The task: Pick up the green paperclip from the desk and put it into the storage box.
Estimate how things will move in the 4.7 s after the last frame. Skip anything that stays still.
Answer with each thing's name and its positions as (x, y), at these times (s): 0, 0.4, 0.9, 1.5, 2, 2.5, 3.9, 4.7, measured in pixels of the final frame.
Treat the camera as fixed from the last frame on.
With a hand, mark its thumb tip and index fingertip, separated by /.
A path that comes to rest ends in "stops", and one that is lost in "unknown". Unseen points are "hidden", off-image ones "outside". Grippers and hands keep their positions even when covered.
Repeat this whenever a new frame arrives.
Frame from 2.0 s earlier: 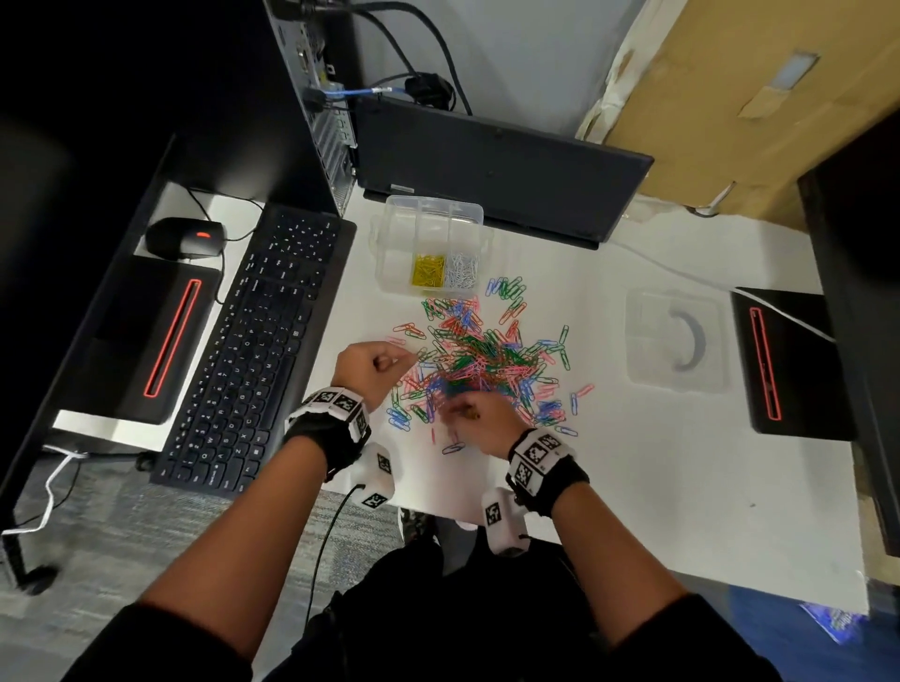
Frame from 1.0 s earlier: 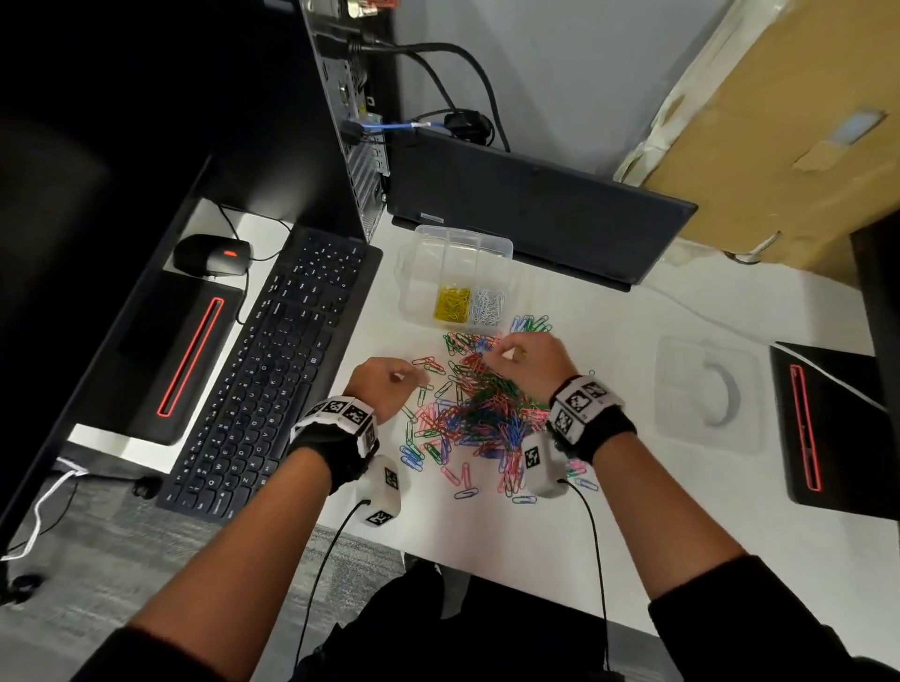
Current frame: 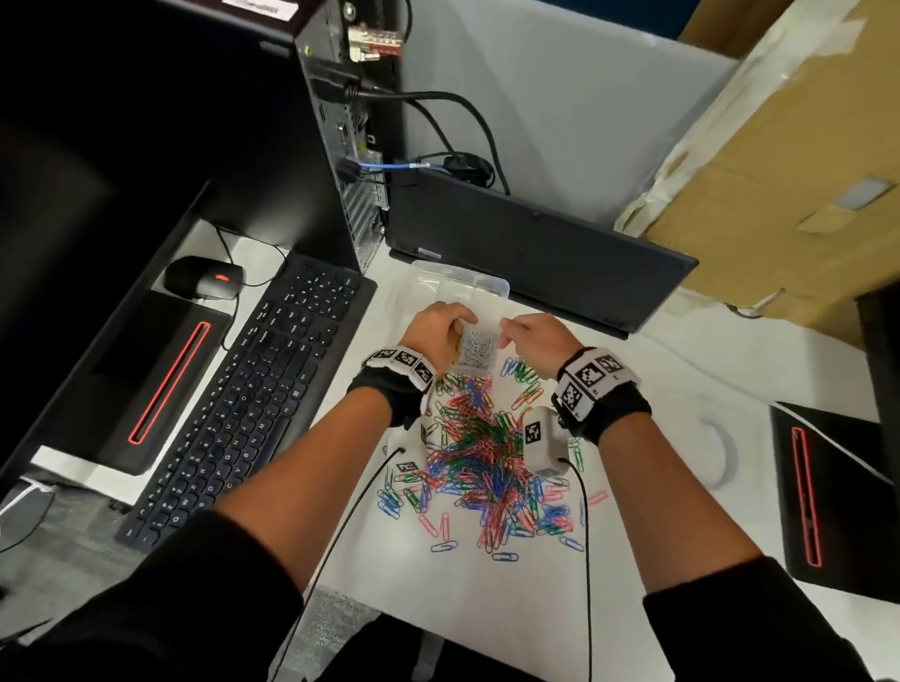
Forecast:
bunch of green paperclips: hidden hidden hidden hidden hidden hidden (514, 371) (527, 400)
left hand: (450, 332)/(471, 322) (440, 322)/(457, 320) (408, 387)/(425, 376) (436, 343)/(425, 347) (434, 343)/(426, 343) (441, 337)/(438, 340) (468, 403)/(482, 380) (436, 405)/(444, 395)
right hand: (506, 318)/(502, 350) (495, 340)/(480, 341) (444, 335)/(441, 325) (544, 321)/(535, 313) (554, 368)/(582, 335) (542, 371)/(576, 333) (525, 378)/(512, 353) (527, 401)/(517, 385)

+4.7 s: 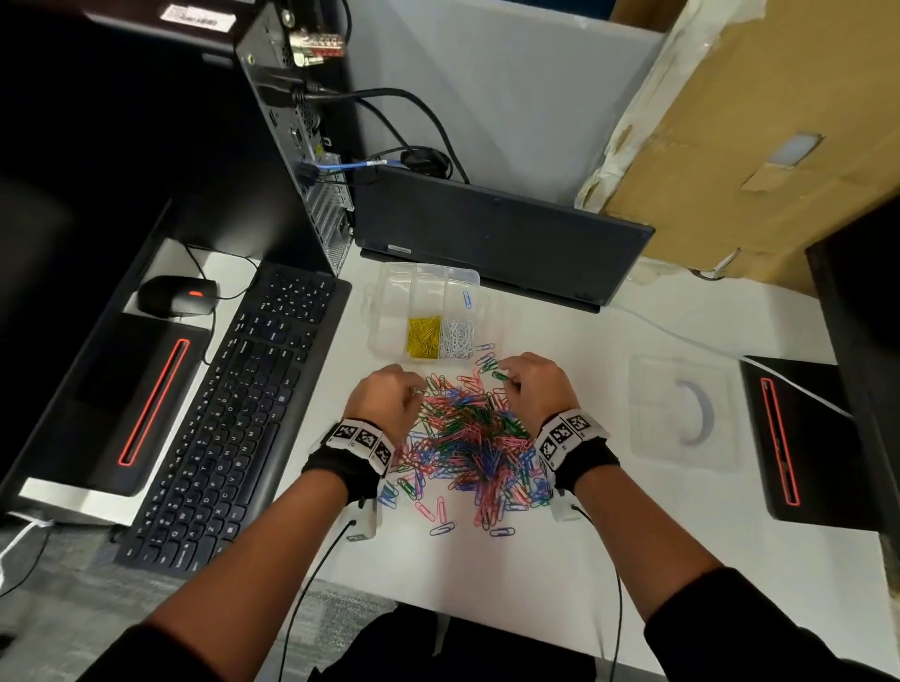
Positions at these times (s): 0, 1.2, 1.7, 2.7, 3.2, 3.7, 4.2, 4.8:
bunch of green paperclips: (509, 380) hidden (588, 413) (589, 423) (590, 428) (589, 422) (597, 431) (607, 443)
left hand: (422, 393)/(428, 383) (494, 381)/(505, 376) (480, 375)/(495, 367) (494, 391)/(488, 395) (453, 390)/(447, 395) (443, 407)/(463, 413) (518, 396)/(533, 388) (529, 394)/(526, 394)
right hand: (510, 381)/(499, 366) (546, 380)/(538, 378) (565, 422)/(567, 413) (545, 397)/(549, 400) (589, 404)/(579, 401) (557, 425)/(560, 421) (570, 434)/(565, 430) (572, 437)/(577, 434)

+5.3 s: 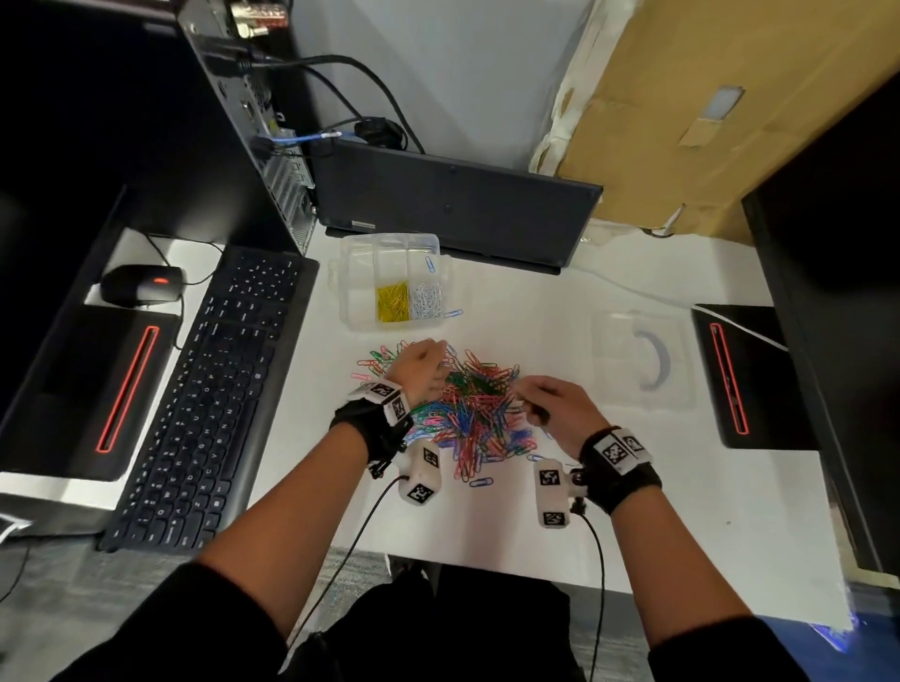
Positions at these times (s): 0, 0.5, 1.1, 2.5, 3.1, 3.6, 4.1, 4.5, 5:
bunch of green paperclips: (539, 412) (462, 397) (421, 410) hidden (420, 400) (408, 412) (389, 403) (397, 404) (427, 394)
small bunch of green paperclips: hidden hidden hidden (328, 410) (332, 405) hidden hidden hidden (349, 389)
left hand: (445, 343)/(434, 360) (368, 395)/(375, 395) (365, 424)/(343, 429) (334, 409)/(350, 404) (347, 394)/(342, 405) (333, 392)/(353, 400) (341, 375)/(356, 395) (367, 389)/(371, 384) (372, 380)/(364, 387)
right hand: (519, 387)/(514, 388) (434, 406)/(436, 403) (403, 419)/(410, 415) (389, 423)/(390, 425) (404, 381)/(390, 376) (382, 375)/(384, 390) (370, 420)/(369, 412) (378, 416)/(384, 417) (410, 372)/(397, 368)

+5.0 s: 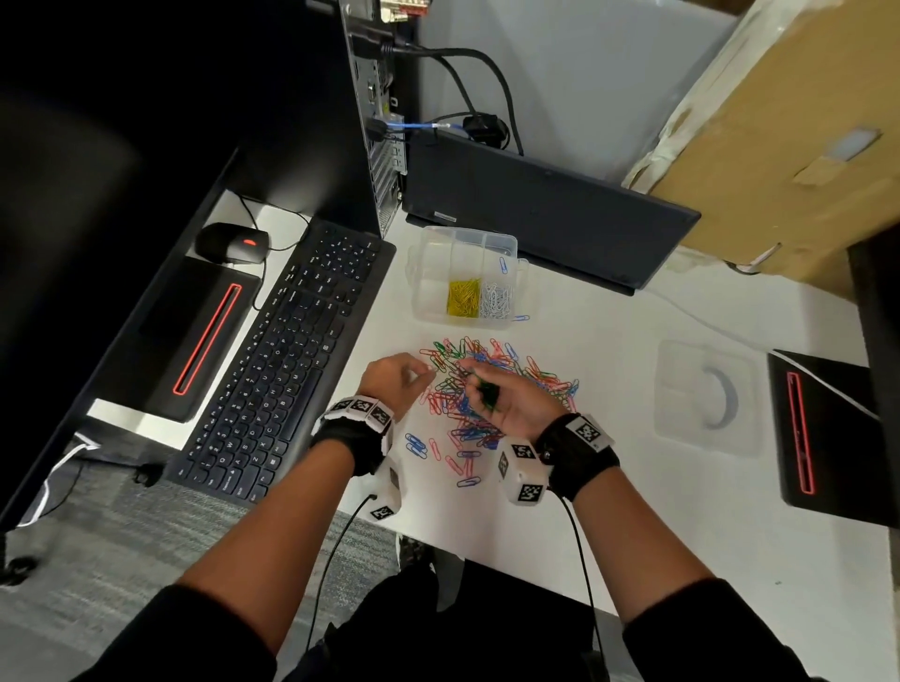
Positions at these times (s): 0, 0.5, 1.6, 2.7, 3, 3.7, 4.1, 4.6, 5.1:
bunch of green paperclips: (488, 394) (465, 341) (512, 397) (500, 363) (462, 369) (526, 401) (555, 392) (556, 379) (542, 377)
small bunch of green paperclips: (409, 375) (398, 381) hidden hidden (397, 357) hidden hidden hidden hidden
left hand: (433, 371)/(423, 376) (411, 378)/(421, 377) (449, 358)/(458, 344) (399, 352)/(423, 351) (419, 350)/(420, 367) (441, 355)/(438, 364) (456, 354)/(444, 373) (443, 363)/(440, 373) (440, 356)/(440, 363)
right hand: (475, 369)/(461, 363) (454, 342)/(437, 339) (496, 375)/(492, 368) (470, 363)/(467, 360) (455, 382)/(455, 372) (515, 376)/(508, 376) (564, 357)/(553, 366) (522, 370)/(524, 377) (513, 373)/(515, 379)

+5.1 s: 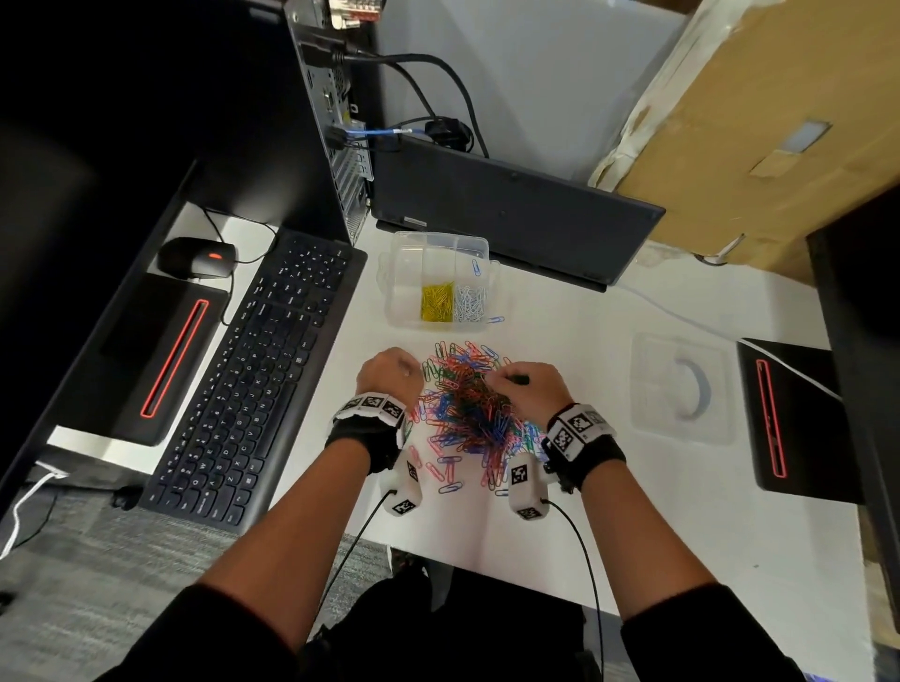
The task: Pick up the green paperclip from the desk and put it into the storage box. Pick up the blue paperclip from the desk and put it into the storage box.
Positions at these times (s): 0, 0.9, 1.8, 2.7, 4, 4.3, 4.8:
bunch of green paperclips: (517, 378) (440, 418) hidden (520, 389) hidden hidden hidden
small bunch of green paperclips: hidden (363, 370) (375, 392) hidden (398, 307) stops
left hand: (415, 363)/(416, 370) (374, 364)/(371, 373) (374, 376)/(377, 393) (411, 282)/(406, 282) (392, 306)/(405, 279) (347, 340)/(342, 314) (385, 384)/(399, 372)
right hand: (489, 376)/(491, 382) (419, 434)/(418, 427) (421, 423)/(420, 423) (493, 364)/(487, 365) (455, 303)/(466, 324) (398, 277)/(410, 285) (401, 298)/(399, 292)

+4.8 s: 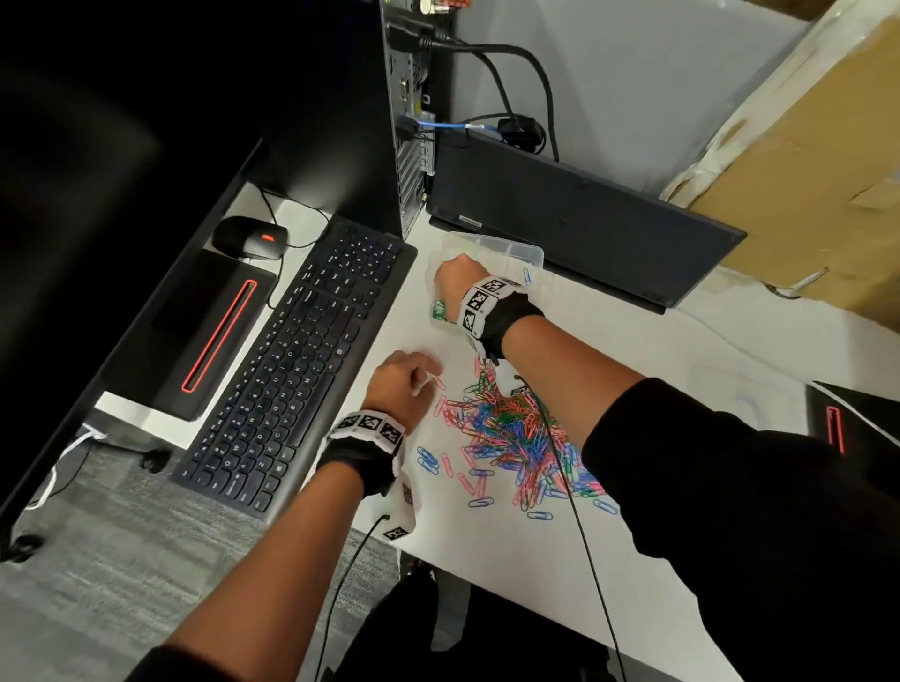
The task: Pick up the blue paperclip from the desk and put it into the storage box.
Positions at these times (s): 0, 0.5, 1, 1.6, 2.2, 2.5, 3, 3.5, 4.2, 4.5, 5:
few green paperclips: hidden hidden hidden hidden hidden hidden hidden hidden (601, 430) (602, 428) (606, 389)
left hand: (425, 386)/(440, 375) (488, 362)/(484, 340) (479, 381)/(485, 378) (467, 379)/(466, 373) (457, 366)/(473, 359) (462, 363)/(466, 371) (467, 378)/(479, 366) (483, 398)/(495, 386) (481, 377)/(501, 367) (511, 374)/(503, 368) (502, 373)/(501, 376)
right hand: (450, 299)/(447, 292) (545, 334)/(543, 346) (513, 353)/(520, 351) (506, 383)/(514, 385) (519, 360)/(519, 372) (610, 399)/(611, 389) (611, 410)/(608, 405) (568, 422)/(574, 426) (570, 432)/(573, 432) (591, 426)/(590, 421) (574, 389)/(579, 391)

